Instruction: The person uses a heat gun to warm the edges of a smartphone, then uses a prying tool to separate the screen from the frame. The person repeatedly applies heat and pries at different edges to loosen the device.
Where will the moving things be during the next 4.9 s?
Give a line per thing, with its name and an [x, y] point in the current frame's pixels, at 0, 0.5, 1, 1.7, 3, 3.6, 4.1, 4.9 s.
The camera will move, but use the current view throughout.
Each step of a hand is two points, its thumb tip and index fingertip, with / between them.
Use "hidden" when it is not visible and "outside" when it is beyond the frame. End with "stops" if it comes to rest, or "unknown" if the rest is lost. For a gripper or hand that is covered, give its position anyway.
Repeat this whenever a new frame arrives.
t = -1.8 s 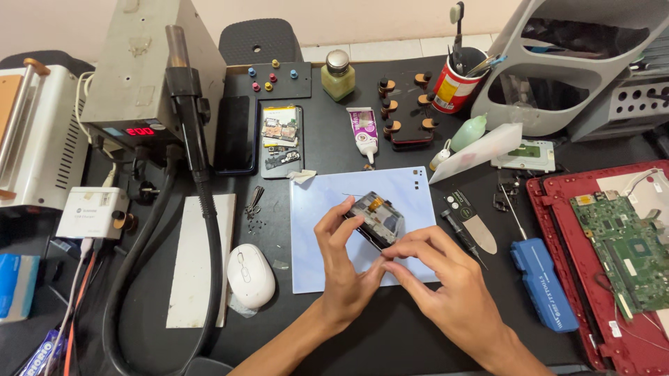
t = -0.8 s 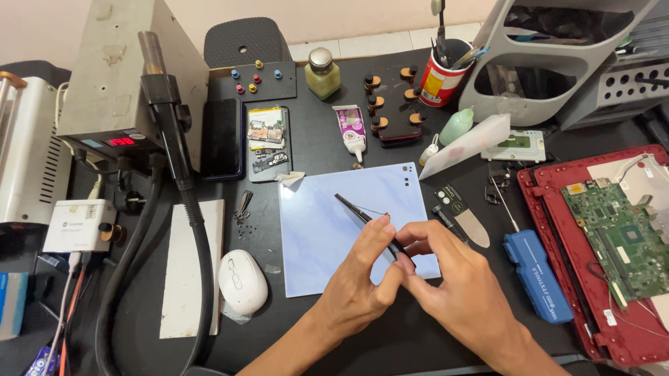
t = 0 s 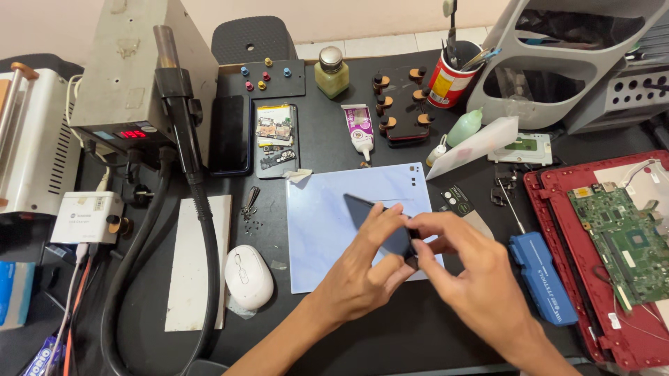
black smartphone with loose screen: [380, 229] [361, 234] [343, 239] [349, 245] [354, 243] [359, 243] stops
left hand: [412, 268]/[397, 259] [396, 272]/[411, 234] [378, 270]/[390, 242] [386, 272]/[402, 230] [376, 276]/[393, 229] [287, 182]/[259, 166] [207, 172]/[193, 157] [204, 174]/[193, 156]
right hand: [416, 249]/[417, 222] [410, 245]/[406, 207] [391, 274]/[388, 211] [398, 274]/[392, 209] [396, 276]/[394, 218] [389, 273]/[390, 218] stops

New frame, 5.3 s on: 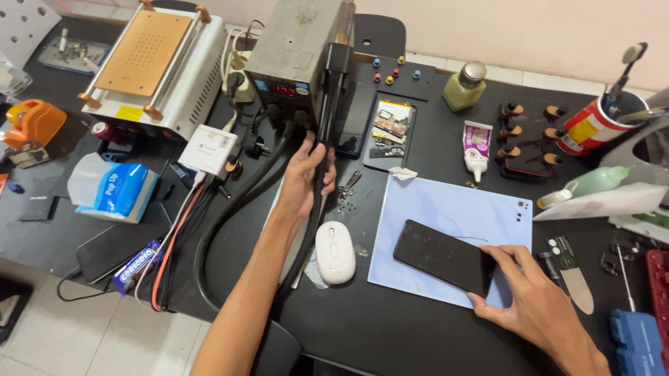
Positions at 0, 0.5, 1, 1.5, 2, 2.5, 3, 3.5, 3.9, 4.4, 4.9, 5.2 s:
black heat gun with hose: [333, 84] [333, 84] [333, 84] [333, 84] [333, 84] [333, 84] [333, 84] [333, 84] [333, 84] [333, 84] [329, 72] [374, 3]
left hand: [321, 146]/[322, 129] [352, 160]/[318, 126] [443, 291]/[467, 236] [445, 288]/[464, 227] [444, 286]/[463, 234] [310, 156]/[317, 158] [277, 132]/[307, 126] [285, 128]/[315, 125] [325, 133]/[297, 122] [323, 125]/[348, 114] [303, 117]/[309, 96] [343, 43]/[345, 11]

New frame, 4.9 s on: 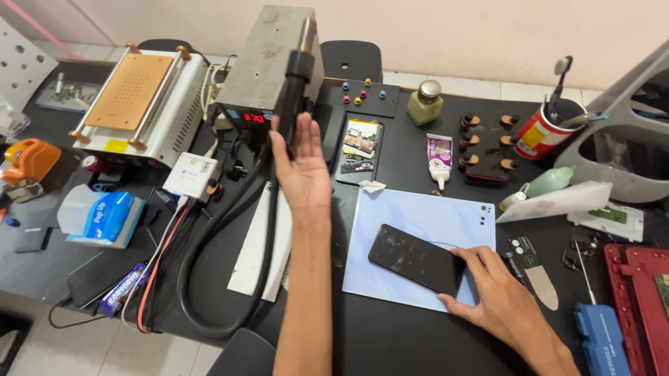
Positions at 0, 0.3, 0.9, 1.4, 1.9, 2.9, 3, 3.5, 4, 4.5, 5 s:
black heat gun with hose: [293, 92] [310, 32] [359, 127] [419, 176] [448, 207] [372, 167] [392, 181] [435, 209] [419, 199] [404, 187] [396, 184]
left hand: [271, 134]/[277, 114] [285, 68]/[289, 40] [279, 105]/[327, 104] [423, 165]/[431, 165] [457, 200]/[468, 201] [356, 144]/[381, 149] [373, 154]/[396, 159] [433, 201]/[448, 202] [425, 196]/[433, 197] [410, 183]/[417, 192] [401, 181]/[407, 193]

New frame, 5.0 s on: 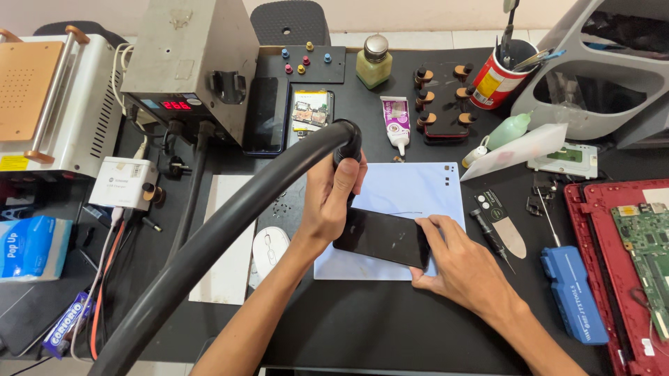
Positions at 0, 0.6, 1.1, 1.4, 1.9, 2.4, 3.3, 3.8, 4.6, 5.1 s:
black smartphone with loose screen: [382, 237] [381, 239] [382, 238] [382, 238] [381, 238] [381, 237] [389, 226] stops
black heat gun with hose: [347, 162] [343, 163] [328, 169] [348, 177] [373, 188] [323, 159] [316, 182] [330, 182] [324, 179] [311, 175]
left hand: [350, 159]/[360, 170] [342, 161]/[355, 176] [317, 162]/[344, 162] [328, 167]/[359, 163] [359, 179]/[385, 173] [307, 146]/[339, 154] [295, 166]/[333, 182] [311, 175]/[348, 186] [310, 173]/[343, 186] [292, 169]/[328, 177]
right hand: [413, 273]/[421, 217] [412, 273]/[420, 217] [414, 271]/[424, 220] [413, 271]/[423, 219] [412, 273]/[422, 219] [411, 272]/[425, 220] [414, 262]/[429, 211] stops

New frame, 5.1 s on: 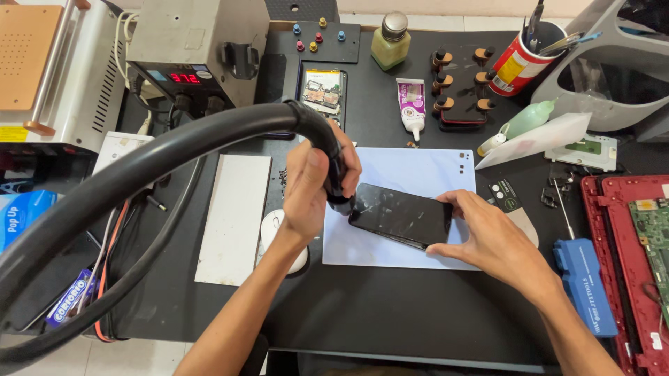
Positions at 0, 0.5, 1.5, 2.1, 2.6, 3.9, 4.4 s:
black heat gun with hose: [330, 160] [326, 161] [338, 165] [330, 161] [308, 155] [236, 50] [246, 66]
left hand: [312, 152]/[347, 163] [306, 155]/[346, 161] [325, 163]/[356, 167] [314, 160]/[350, 167] [280, 150]/[324, 153] [233, 117]/[239, 97] [230, 143]/[258, 117]
right hand: [428, 251]/[443, 200] [430, 254]/[436, 192] [423, 261]/[443, 207] [421, 261]/[449, 213] [421, 254]/[445, 201] stops

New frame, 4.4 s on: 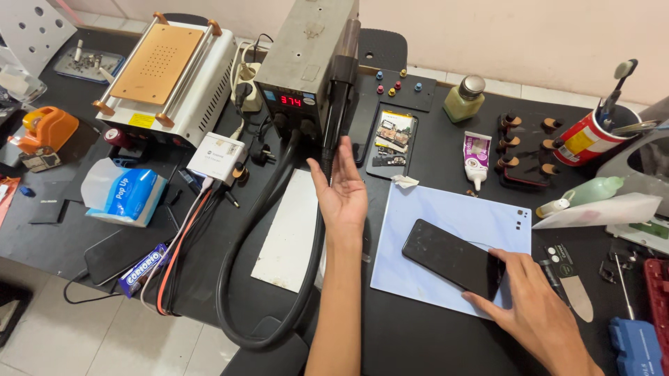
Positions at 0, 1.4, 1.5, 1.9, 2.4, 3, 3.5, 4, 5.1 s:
black smartphone with loose screen: [454, 260] [457, 251] [456, 251] [453, 256] [451, 260] [463, 246] [456, 258] [456, 261] [463, 266]
left hand: [309, 159]/[336, 141] [282, 287]/[274, 273] [283, 289]/[275, 277] [315, 244]/[287, 239] [333, 149]/[319, 153] [427, 215]/[404, 176] [469, 294]/[456, 238] [466, 293]/[460, 244] [462, 295]/[462, 250]
right hand: [467, 294]/[495, 250] [474, 290]/[495, 240] [475, 290]/[496, 241] [467, 292]/[491, 246] [467, 296]/[489, 247] [473, 291]/[499, 251] [466, 317]/[466, 284] [470, 316]/[471, 280] [481, 315]/[482, 280]

